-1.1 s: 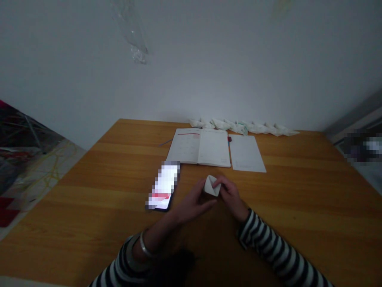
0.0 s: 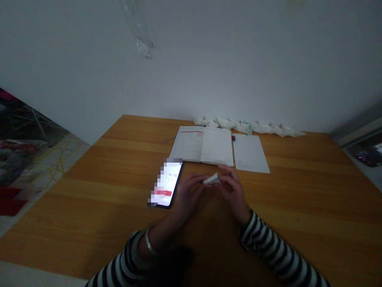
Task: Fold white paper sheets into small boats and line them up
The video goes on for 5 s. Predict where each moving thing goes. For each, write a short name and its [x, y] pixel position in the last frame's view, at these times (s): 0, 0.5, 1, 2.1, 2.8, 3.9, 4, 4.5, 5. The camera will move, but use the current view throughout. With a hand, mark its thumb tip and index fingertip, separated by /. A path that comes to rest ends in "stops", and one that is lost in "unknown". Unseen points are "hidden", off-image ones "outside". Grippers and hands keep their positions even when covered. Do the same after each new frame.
white folded paper boat: [211, 179] [214, 183] [210, 185] [212, 183] [213, 179] [213, 186] [214, 187] [209, 191] [211, 185]
left hand: [206, 184]/[208, 180] [206, 184]/[208, 185] [207, 182]/[206, 186] [211, 183]/[209, 196] [209, 182]/[211, 181] [210, 182]/[209, 184] [210, 181]/[208, 180] [211, 182]/[208, 193] [210, 183]/[208, 187]

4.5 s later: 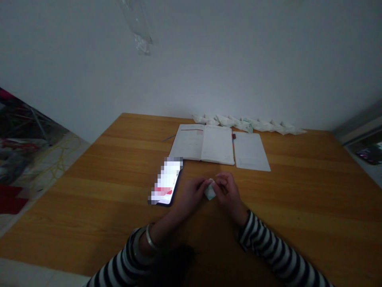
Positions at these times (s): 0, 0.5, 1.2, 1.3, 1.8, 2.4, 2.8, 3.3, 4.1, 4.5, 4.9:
white folded paper boat: [210, 190] [211, 183] [210, 183] [209, 182] [214, 178] [212, 180] [211, 183] [212, 184] [213, 180] stops
left hand: [212, 181]/[209, 192] [210, 181]/[209, 185] [209, 185]/[215, 183] [210, 185]/[214, 181] [208, 183]/[212, 180] [209, 177]/[204, 179] [212, 180]/[211, 175] [210, 180]/[203, 165] [211, 183]/[214, 173] [210, 185]/[214, 179] [207, 186]/[208, 172]
right hand: [213, 183]/[217, 177] [214, 182]/[214, 172] [216, 186]/[210, 185] [215, 184]/[211, 181] [220, 181]/[216, 181] [216, 180]/[220, 187] [217, 179]/[222, 178] [213, 183]/[215, 173] [214, 183]/[216, 167] [213, 186]/[210, 175] [216, 183]/[215, 183]

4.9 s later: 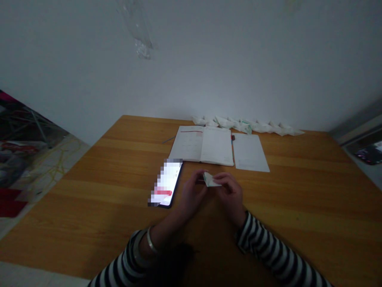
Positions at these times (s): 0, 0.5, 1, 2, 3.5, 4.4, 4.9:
white folded paper boat: [211, 180] [208, 181] [210, 182] [206, 181] [213, 175] [216, 174] [217, 175]
left hand: [207, 187]/[207, 173] [210, 188]/[213, 184] [210, 182]/[210, 184] [202, 177]/[201, 172] [209, 181]/[210, 175] [213, 188]/[217, 174] [213, 186]/[217, 174]
right hand: [215, 184]/[215, 184] [209, 187]/[214, 177] [214, 182]/[217, 185] [215, 183]/[212, 181] [212, 183]/[217, 165] [213, 180]/[212, 178] [213, 181]/[207, 173]

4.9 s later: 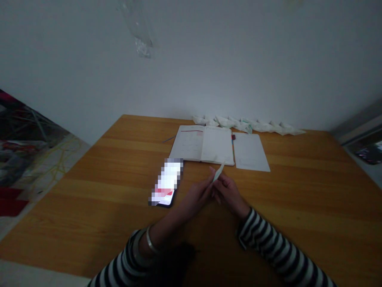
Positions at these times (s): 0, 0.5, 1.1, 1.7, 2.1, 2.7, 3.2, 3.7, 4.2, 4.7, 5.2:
white folded paper boat: [218, 175] [216, 183] [215, 182] [217, 176] [215, 178] [219, 187] [216, 193] [216, 190] [216, 198] [213, 197] [209, 176]
left hand: [213, 186]/[218, 174] [208, 183]/[211, 187] [210, 182]/[215, 177] [215, 188]/[219, 176] [212, 188]/[219, 175] [211, 191]/[216, 182] [208, 195]/[212, 186] [211, 194]/[212, 192] [207, 202]/[211, 206] [206, 201]/[210, 205] [202, 185]/[209, 184]
right hand: [214, 180]/[207, 172] [213, 183]/[210, 181] [219, 175]/[214, 173] [216, 178]/[218, 163] [212, 183]/[218, 162] [215, 190]/[214, 177] [211, 196]/[213, 187] [212, 195]/[217, 192] [216, 204]/[219, 208] [211, 207]/[216, 210] [211, 191]/[215, 187]

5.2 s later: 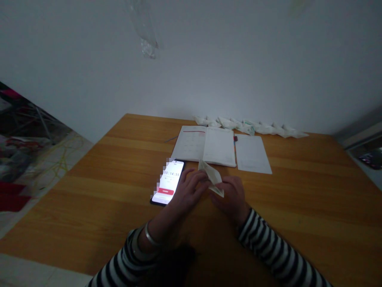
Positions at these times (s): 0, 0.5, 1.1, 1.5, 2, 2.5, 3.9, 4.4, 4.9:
white folded paper boat: [211, 177] [211, 174] [203, 180] [202, 179] [205, 185] [206, 187] [207, 189] [203, 187] [201, 179]
left hand: [204, 186]/[211, 184] [201, 177]/[195, 164] [204, 172]/[201, 170] [204, 173]/[198, 170] [208, 176]/[207, 171] [208, 179]/[205, 169] [209, 182]/[206, 170] [207, 178]/[205, 170] [202, 171]/[201, 168]
right hand: [213, 192]/[216, 188] [226, 184]/[220, 183] [216, 189]/[212, 190] [214, 190]/[209, 192] [219, 182]/[217, 175] [218, 178]/[214, 174] [212, 183]/[213, 188] [210, 186]/[207, 189] [207, 186]/[210, 175]

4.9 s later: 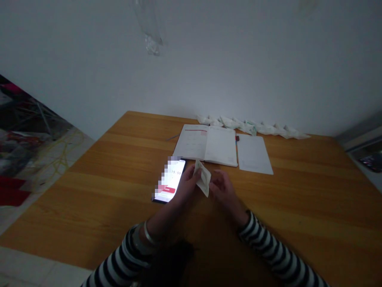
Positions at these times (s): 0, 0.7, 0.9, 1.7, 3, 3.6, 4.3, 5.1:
white folded paper boat: [203, 178] [211, 167] [225, 151] [265, 120] [262, 125] stops
white paper boat with green markings: [248, 128] [248, 128] [248, 128] [248, 128] [247, 126] [257, 126] [283, 116] [296, 115]
left hand: [204, 170]/[203, 167] [204, 169]/[201, 163] [206, 171]/[202, 165] [205, 177]/[204, 171] [207, 180]/[208, 175] [208, 180]/[209, 176] [209, 182]/[210, 178] [209, 182]/[211, 179]
right hand: [209, 184]/[212, 174] [220, 179]/[214, 180] [237, 165]/[231, 164] [280, 123]/[276, 124] [250, 138]/[252, 135] [265, 128]/[264, 130] [302, 121]/[298, 123] [282, 132]/[292, 126]

